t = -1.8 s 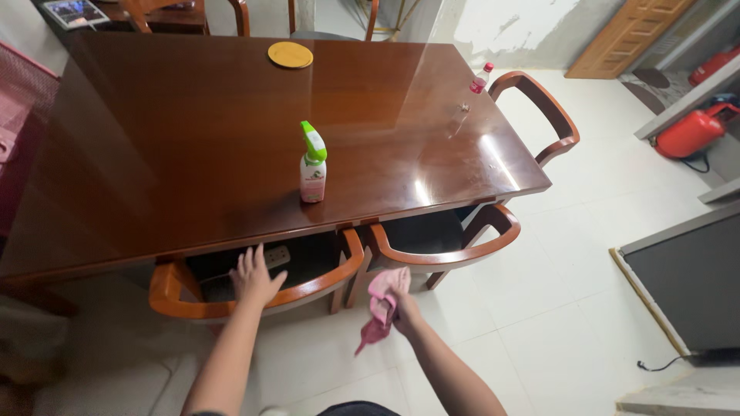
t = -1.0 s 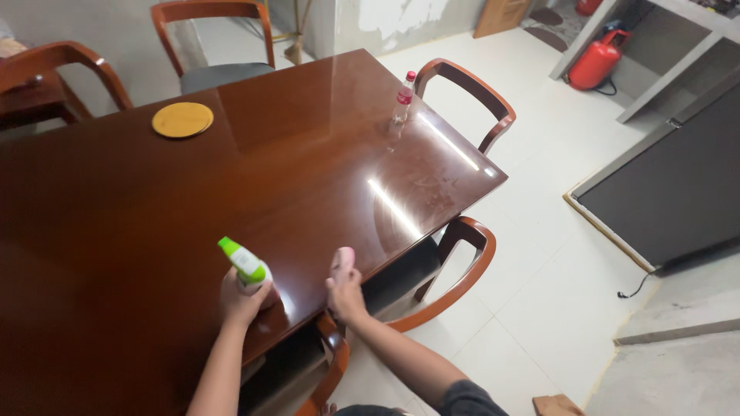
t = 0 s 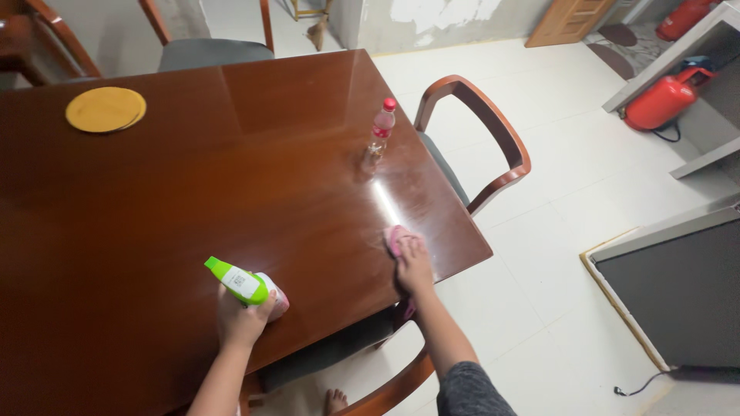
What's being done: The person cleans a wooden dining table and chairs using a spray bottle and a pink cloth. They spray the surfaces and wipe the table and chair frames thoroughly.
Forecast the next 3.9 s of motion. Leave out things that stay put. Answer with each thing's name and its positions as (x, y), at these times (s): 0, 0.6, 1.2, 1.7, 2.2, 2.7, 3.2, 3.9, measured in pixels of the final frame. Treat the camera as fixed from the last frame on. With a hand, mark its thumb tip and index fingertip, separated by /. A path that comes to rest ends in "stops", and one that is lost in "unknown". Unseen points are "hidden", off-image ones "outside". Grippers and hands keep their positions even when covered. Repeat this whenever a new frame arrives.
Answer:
spray bottle with green trigger: (257, 290) (292, 279) (294, 269) (320, 280) (414, 304) (580, 296) (596, 219) (603, 130)
pink cloth: (399, 242) (356, 227) (419, 202) (499, 276) (483, 315) (608, 305) (624, 214) (632, 130)
left hand: (274, 292)/(248, 276) (310, 283)/(286, 264) (314, 273)/(307, 274) (333, 282)/(312, 263) (424, 311)/(415, 263) (601, 299)/(593, 257) (613, 213)/(600, 190) (608, 132)/(601, 108)
right hand: (399, 256)/(401, 237) (361, 247)/(366, 223) (420, 208)/(410, 194) (502, 270)/(505, 266) (505, 307)/(494, 297) (588, 315)/(612, 263) (623, 218)/(621, 201) (636, 132)/(630, 128)

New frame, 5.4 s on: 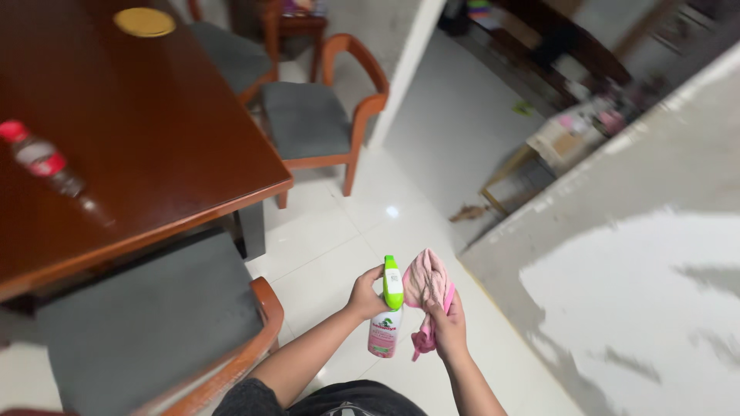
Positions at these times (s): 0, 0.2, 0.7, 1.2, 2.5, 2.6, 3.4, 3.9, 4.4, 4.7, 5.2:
spray bottle with green trigger: (388, 310) (400, 272) (415, 169) (419, 146) (405, 67) (406, 66) (401, 79) (395, 65) (390, 64) (401, 81) (410, 84)
pink cloth: (427, 291) (426, 248) (409, 142) (413, 123) (388, 72) (389, 75) (389, 87) (382, 69) (375, 60) (389, 84) (401, 88)
left hand: (402, 301)/(395, 269) (412, 270)/(401, 236) (423, 173)/(420, 143) (433, 142)/(423, 117) (372, 85)/(366, 83) (369, 84)/(363, 83) (390, 105)/(374, 97) (392, 104)/(376, 95) (393, 93)/(376, 90) (394, 91)/(378, 84) (402, 106)/(382, 106)
right hand: (431, 299)/(438, 275) (423, 261)/(428, 230) (407, 180)/(414, 151) (418, 140)/(420, 129) (397, 69)/(381, 68) (399, 71)/(383, 73) (393, 82)/(383, 85) (384, 64)/(374, 64) (380, 61)/(370, 56) (394, 84)/(382, 82) (406, 87)/(394, 88)

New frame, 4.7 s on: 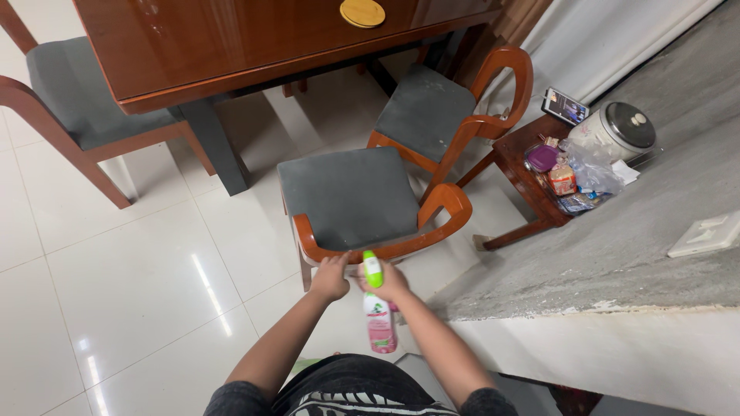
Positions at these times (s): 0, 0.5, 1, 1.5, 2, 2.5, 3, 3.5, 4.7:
spray bottle with green trigger: (377, 304) (342, 304) (301, 264) (206, 165) (117, 46) (133, 34) stops
pink cloth: (363, 278) (324, 282) (288, 236) (279, 186) (267, 163) (281, 168) (292, 222) (294, 218) (323, 247)
left hand: (339, 282)/(349, 251) (324, 305)/(317, 266) (317, 282)/(294, 254) (223, 183)/(195, 154) (142, 59)/(122, 47) (153, 47)/(121, 27) (216, 152)/(176, 137) (268, 229)/(268, 224) (315, 283)/(324, 258)
right hand: (362, 285)/(369, 266) (325, 291)/(322, 269) (285, 247)/(297, 223) (281, 176)/(276, 167) (267, 156)/(266, 152) (289, 157)/(287, 155) (281, 234)/(284, 228) (289, 232)/(290, 231) (344, 265)/(328, 249)

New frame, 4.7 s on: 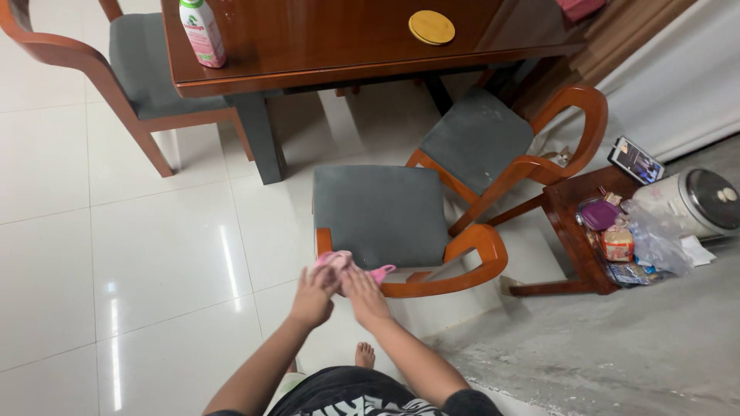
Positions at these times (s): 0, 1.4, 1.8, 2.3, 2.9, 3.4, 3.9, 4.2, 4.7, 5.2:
pink cloth: (341, 267) (480, 262) (475, 239) (477, 252) (370, 279) (372, 285) (331, 264) (339, 263) (398, 282) (406, 282)
left hand: (325, 304)/(339, 280) (360, 296)/(356, 286) (360, 298)/(358, 285) (344, 287)/(331, 260) (309, 279)/(327, 259) (274, 307)/(278, 288) (292, 313)/(301, 280) (330, 298)/(345, 270) (370, 311)/(393, 291) (346, 307)/(373, 280)
right hand: (358, 291)/(346, 271) (479, 267)/(486, 252) (481, 244)/(492, 225) (481, 252)/(486, 242) (367, 303)/(372, 276) (377, 297)/(376, 270) (320, 282)/(341, 263) (347, 290)/(352, 268) (424, 294)/(414, 267) (418, 296)/(419, 268)

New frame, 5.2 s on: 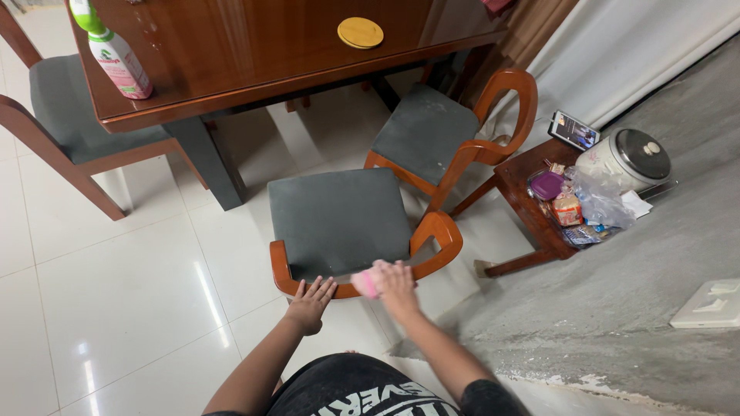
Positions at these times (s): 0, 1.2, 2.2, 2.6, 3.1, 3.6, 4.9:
pink cloth: (369, 281) (374, 282) (306, 288) (373, 284) (351, 288) (312, 289) (436, 258)
left hand: (311, 316)/(334, 284) (327, 289)/(326, 271) (267, 305)/(267, 298) (305, 313)/(310, 289) (286, 322)/(310, 290) (288, 315)/(304, 281) (333, 297)/(310, 292)
right hand: (383, 292)/(380, 264) (379, 297)/(379, 274) (314, 300)/(315, 279) (384, 296)/(379, 266) (353, 302)/(356, 276) (320, 306)/(320, 276) (441, 266)/(436, 244)

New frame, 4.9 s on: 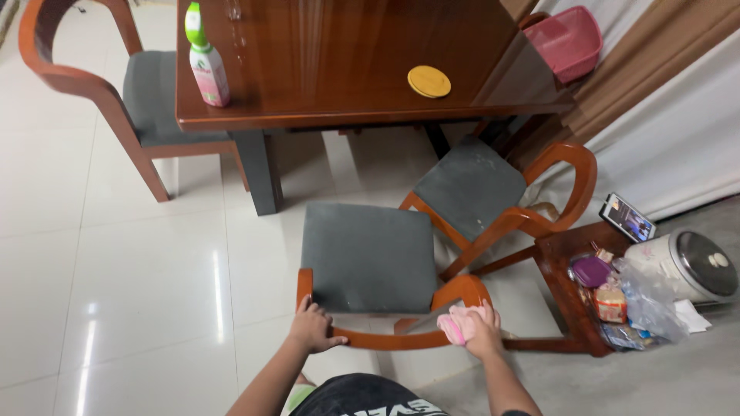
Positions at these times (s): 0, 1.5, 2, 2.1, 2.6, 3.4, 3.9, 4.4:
pink cloth: (459, 325) (458, 217) (440, 166) (438, 154) (436, 146) (440, 146) (436, 140) (426, 135)
wooden chair with grey seat: (375, 275) (357, 219) (344, 187) (345, 180) (345, 169) (350, 167) (348, 162) (344, 164)
left hand: (346, 341)/(323, 327) (271, 200)/(275, 210) (261, 177)/(266, 185) (266, 171)/(273, 179) (267, 157)/(270, 165) (271, 148)/(275, 153) (266, 138)/(271, 147) (263, 153)/(267, 159)
right hand: (463, 334)/(463, 309) (443, 211)/(441, 210) (427, 164)/(427, 167) (427, 153)/(427, 154) (427, 143)/(428, 149) (429, 150)/(428, 155) (421, 147)/(420, 150) (415, 144)/(415, 148)

